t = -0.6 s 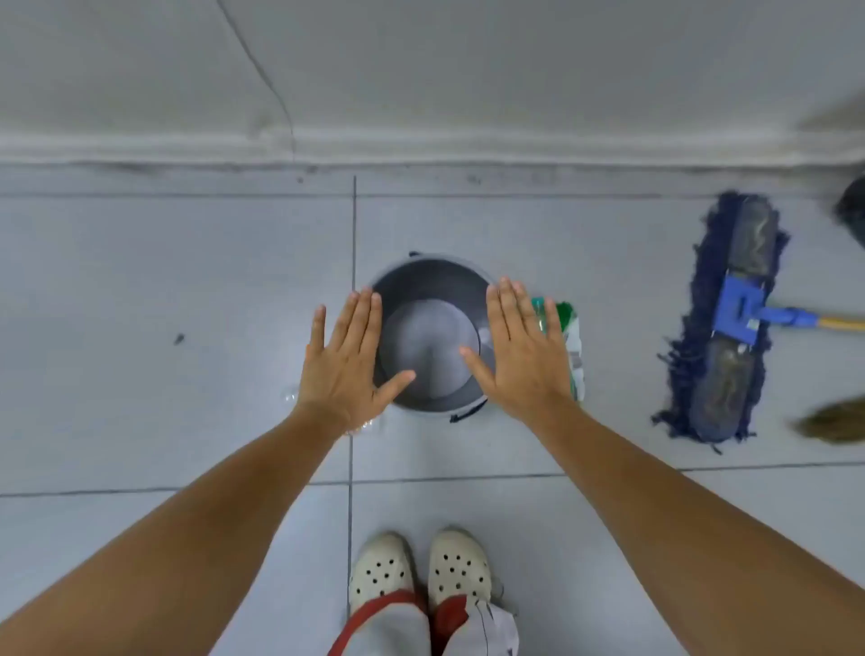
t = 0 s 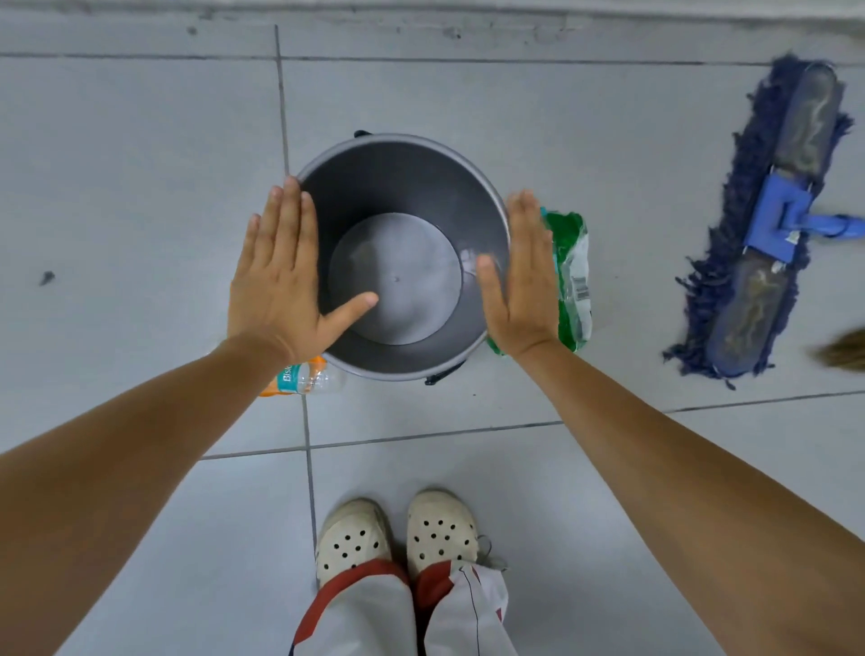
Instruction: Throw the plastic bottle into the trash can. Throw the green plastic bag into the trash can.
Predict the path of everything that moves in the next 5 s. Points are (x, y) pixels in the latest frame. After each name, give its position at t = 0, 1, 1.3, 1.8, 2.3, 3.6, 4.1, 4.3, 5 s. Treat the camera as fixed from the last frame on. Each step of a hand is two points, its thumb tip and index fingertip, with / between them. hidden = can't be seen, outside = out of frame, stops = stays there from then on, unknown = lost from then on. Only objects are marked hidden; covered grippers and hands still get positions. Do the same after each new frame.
clear plastic bottle with teal label: hidden (599, 218) (431, 256) (386, 257) (386, 257) hidden hidden hidden hidden
green Sprite plastic bag: (565, 281) (565, 281) (565, 281) (565, 281) (543, 296) (351, 255) stops
clear plastic bottle with teal label: (292, 379) (292, 379) (292, 379) (292, 379) (292, 379) (292, 379) (292, 379) (289, 384) (334, 220)
clear plastic bottle with teal label: hidden (222, 340) (222, 340) (222, 340) (222, 340) (222, 340) (222, 340) (222, 340) (250, 334)
left hand: (368, 288)/(298, 196) (373, 292)/(300, 196) (372, 291)/(301, 196) (372, 291)/(301, 196) (374, 294)/(303, 196) (373, 300)/(297, 193) (270, 358)/(235, 326) (281, 405)/(274, 364) (310, 198)/(270, 212)
right hand: (484, 245)/(513, 199) (570, 250)/(579, 223) (443, 299)/(461, 249) (488, 314)/(539, 260) (498, 340)/(523, 300) (414, 244)/(464, 163) (410, 238)/(462, 164) (417, 233)/(463, 162) (442, 215)/(467, 168)

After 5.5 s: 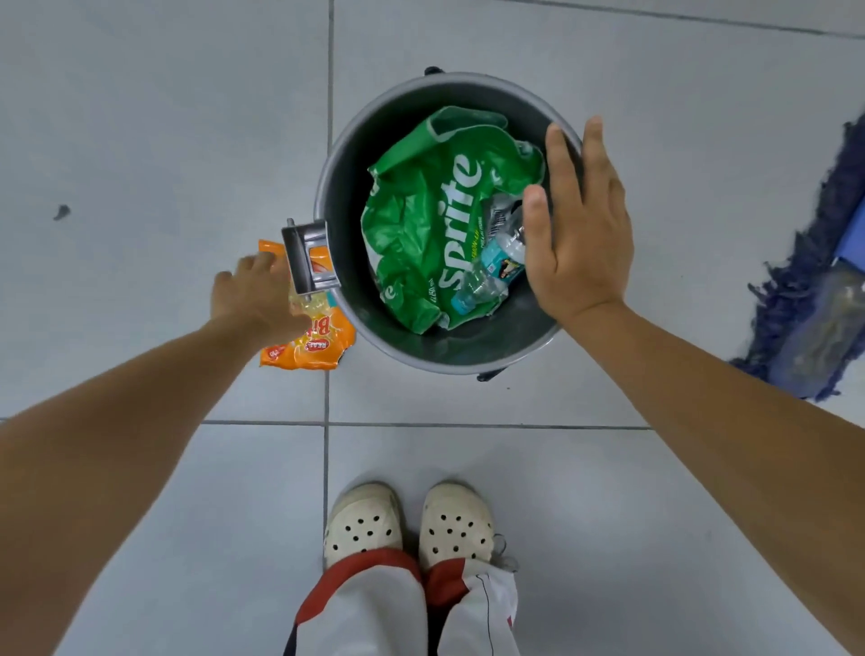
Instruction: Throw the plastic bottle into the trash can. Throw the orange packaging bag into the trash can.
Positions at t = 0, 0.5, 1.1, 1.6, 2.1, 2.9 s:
clear plastic bottle with teal label: (289, 296) (252, 277) (453, 251) (453, 251) (453, 251) hidden
orange snack bag: (309, 311) (309, 311) (309, 311) (309, 306) (238, 308) (505, 281)
left hand: (305, 315)/(284, 268) (268, 258)/(227, 253) (214, 167)/(196, 164) (326, 348)/(301, 291) (259, 325)/(231, 281) (454, 301)/(431, 199)
right hand: (536, 183)/(561, 127) (536, 180)/(563, 126) (532, 182)/(561, 126) (540, 180)/(565, 123) (536, 180)/(564, 125) (607, 207)/(621, 148)

